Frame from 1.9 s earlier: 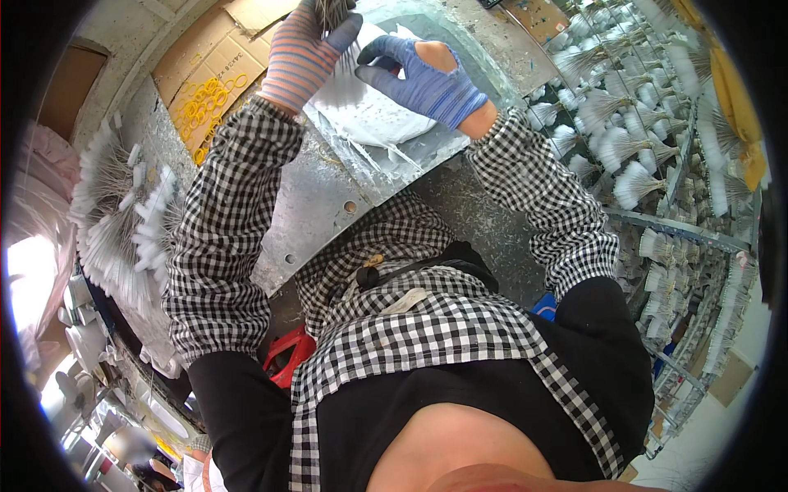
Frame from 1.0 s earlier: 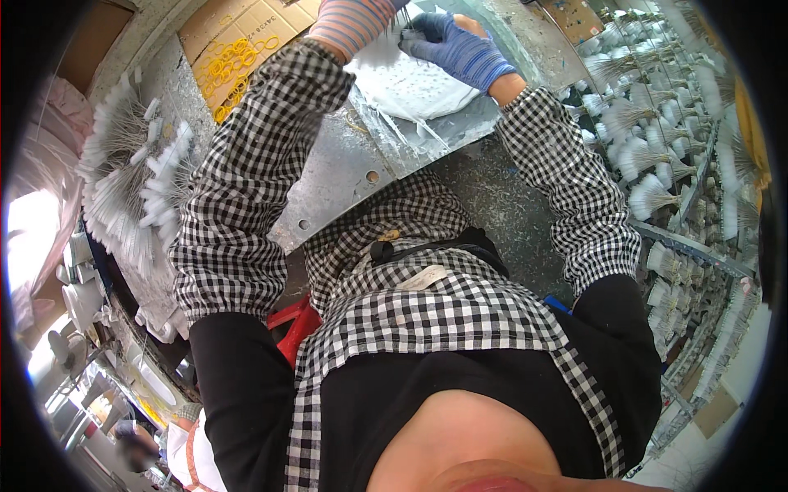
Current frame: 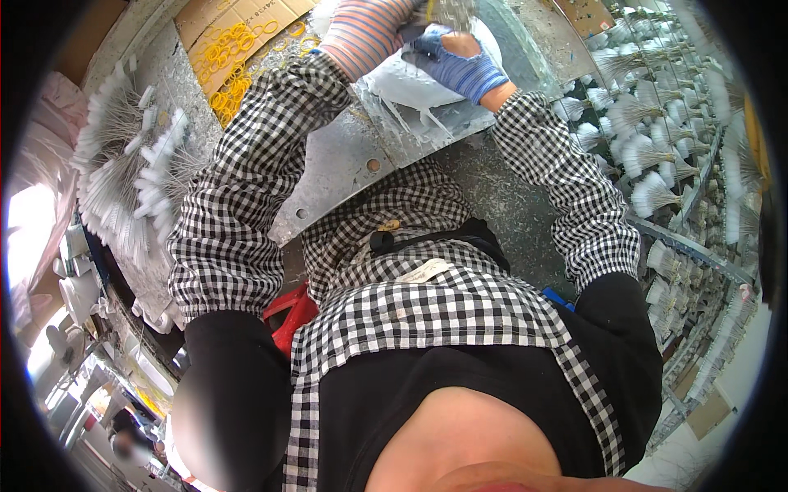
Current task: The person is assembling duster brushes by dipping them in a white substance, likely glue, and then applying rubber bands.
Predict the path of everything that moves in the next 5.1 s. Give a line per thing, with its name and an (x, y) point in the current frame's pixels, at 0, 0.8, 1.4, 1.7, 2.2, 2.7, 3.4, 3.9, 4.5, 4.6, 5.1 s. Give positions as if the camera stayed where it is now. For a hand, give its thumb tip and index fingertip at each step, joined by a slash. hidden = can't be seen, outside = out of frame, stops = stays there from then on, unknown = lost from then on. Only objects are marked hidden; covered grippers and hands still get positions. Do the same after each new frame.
bundle of white-bristled wire brushes: (406, 12) (374, 16) (411, 21) (405, 28) (405, 16) (282, 102) (325, 149) (306, 101) (345, 67) (352, 63) (424, 24)
left hand: (413, 18)/outside outside (403, 19)/outside (402, 34)/(420, 7) (409, 21)/outside (288, 130)/(289, 91) (367, 153)/(337, 115) (310, 102)/(290, 63) (337, 56)/(338, 31) (350, 53)/(354, 32) (421, 31)/outside
right hand: (405, 55)/(408, 39) (389, 31)/(411, 22) (400, 50)/(411, 37) (396, 54)/(398, 40) (395, 51)/(401, 34) (496, 133)/(507, 130) (466, 155)/(471, 149) (384, 136)/(372, 117) (371, 90)/(377, 59) (375, 79)/(380, 54) (405, 50)/(401, 25)

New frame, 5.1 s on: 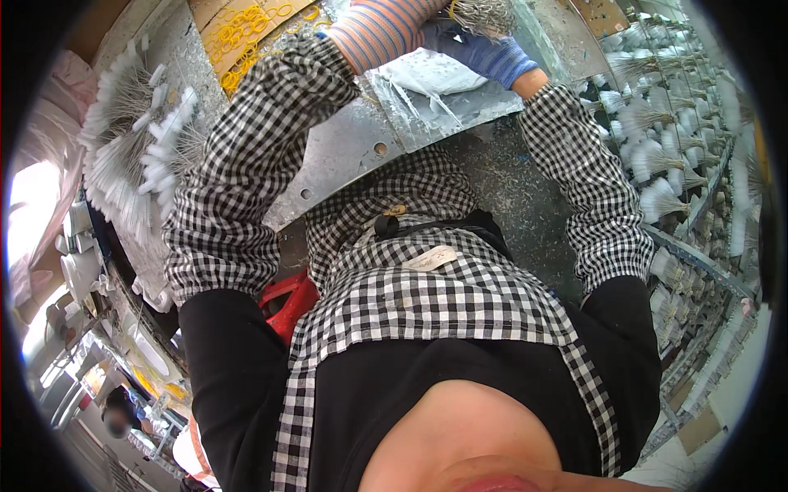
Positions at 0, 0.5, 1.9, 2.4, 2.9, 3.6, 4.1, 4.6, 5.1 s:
bundle of white-bristled wire brushes: (443, 12) (437, 25) (229, 167) (287, 142) (294, 155) (268, 111) (252, 76) (243, 52) (321, 13)
left hand: (439, 18)/outside (431, 33)/(453, 11) (224, 193)/(230, 169) (281, 155)/(290, 129) (230, 167)/(288, 110) (218, 90)/(254, 75) (261, 58)/(235, 25) (251, 34)/outside outside
right hand: (423, 36)/(419, 13) (415, 47)/(416, 34) (411, 191)/(404, 180) (426, 194)/(422, 184) (432, 148)/(429, 137) (476, 72)/(465, 55) (327, 88)/(317, 75) (323, 71)/(324, 61) (366, 17)/(365, 1)

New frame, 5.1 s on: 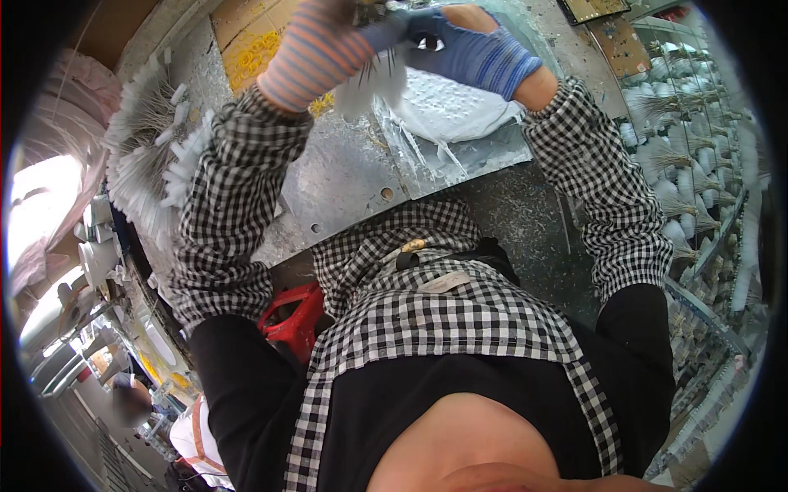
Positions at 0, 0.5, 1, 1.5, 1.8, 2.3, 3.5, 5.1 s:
bundle of white-bristled wire brushes: (372, 43) (449, 67) (427, 55) (364, 143) (236, 151) (90, 199) (107, 115) outside
left hand: (415, 20)/outside (448, 64)/(452, 60) (447, 56)/(469, 44) (328, 123)/(340, 94) (158, 139)/(182, 116) (58, 176)/(60, 173) (70, 118)/(71, 110) (263, 176)/(249, 137)
right hand: (409, 48)/(409, 31) (426, 78)/(434, 66) (431, 70)/(439, 63) (440, 0)/outside unknown

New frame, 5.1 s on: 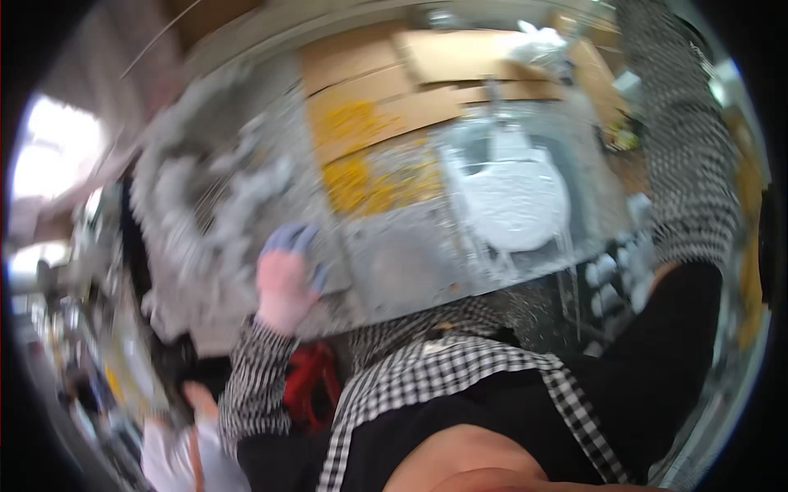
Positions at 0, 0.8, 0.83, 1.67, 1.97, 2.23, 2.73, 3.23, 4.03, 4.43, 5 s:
bundle of white-bristled wire brushes: (539, 55) (522, 84) (525, 85) (485, 132) (493, 143) (500, 142) (398, 208) (313, 325) (337, 309) (343, 295) (406, 162)
left hand: (316, 269)/(310, 230) (354, 269)/(355, 244) (357, 272)/(358, 247) (485, 230)/(468, 223) (468, 234)/(466, 260) (458, 260)/(459, 296) (377, 300)/(391, 260) (357, 297)/(340, 275) (372, 324)/(354, 285) (394, 321)/(367, 288) (404, 270)/(430, 248)
right hand: outside (518, 103)/(510, 100) (520, 102)/(513, 98) (495, 186)/(470, 170) (500, 198)/(476, 184) (502, 197)/(480, 185) (425, 267)/(396, 271) (422, 352)/(394, 361) (415, 339)/(407, 335) (409, 338)/(404, 311) (437, 220)/(445, 200)

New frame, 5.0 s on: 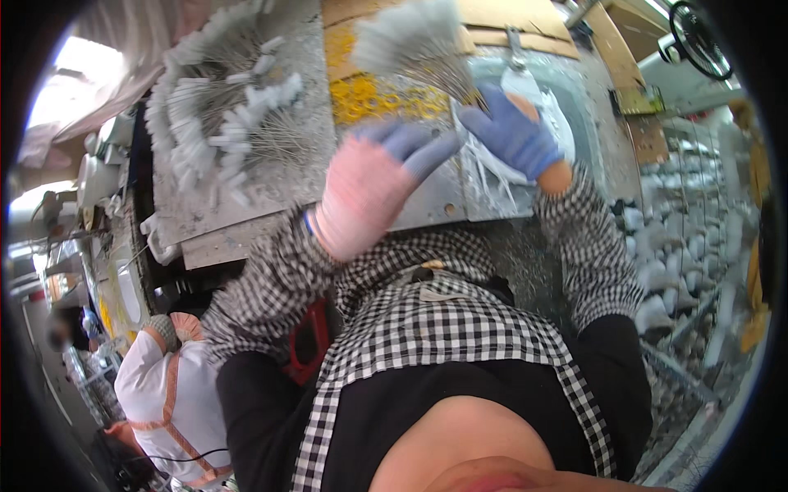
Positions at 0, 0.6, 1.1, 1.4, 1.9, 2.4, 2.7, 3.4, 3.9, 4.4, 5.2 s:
bundle of white-bristled wire brushes: (431, 59) (460, 74) (477, 76) (500, 80) (524, 81) (523, 64) (351, 130) (262, 241) (262, 235) (269, 226) (351, 169)
left hand: (414, 158)/(449, 131) (494, 30)/(492, 26) (520, 24)/(520, 24) (550, 58)/(551, 43) (526, 83)/(551, 76) (529, 79)/(547, 65) (281, 125)/(332, 92) (233, 267)/(247, 220) (254, 242)/(258, 201) (230, 250)/(252, 203) (307, 135)/(332, 112)
right hand: (457, 117)/(467, 103) (518, 94)/(517, 87) (506, 94)/(513, 85) (518, 94)/(523, 87) (504, 102)/(507, 89) (514, 105)/(517, 93) (561, 195)/(568, 187) (470, 259)/(469, 249) (465, 262)/(462, 250) (463, 263)/(459, 253) (483, 236)/(481, 225)

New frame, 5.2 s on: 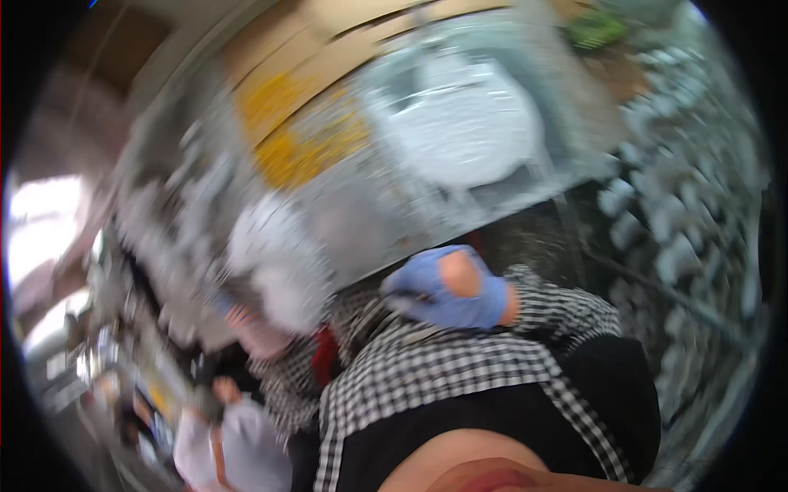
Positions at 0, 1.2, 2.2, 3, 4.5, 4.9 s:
bundle of white-bristled wire brushes: (277, 268) (329, 116) (394, 92) (461, 98) (426, 86) (387, 94)
left hand: (227, 258)/(249, 221) (332, 69)/(344, 55) (434, 25)/outside (483, 98)/(492, 86) (462, 56)/(473, 38) (424, 27)/outside
right hand: (398, 311)/(396, 299) (430, 140)/(436, 117) (417, 129)/(439, 100) (436, 126)/(446, 104) (435, 120)/(446, 98) (424, 134)/(419, 119)

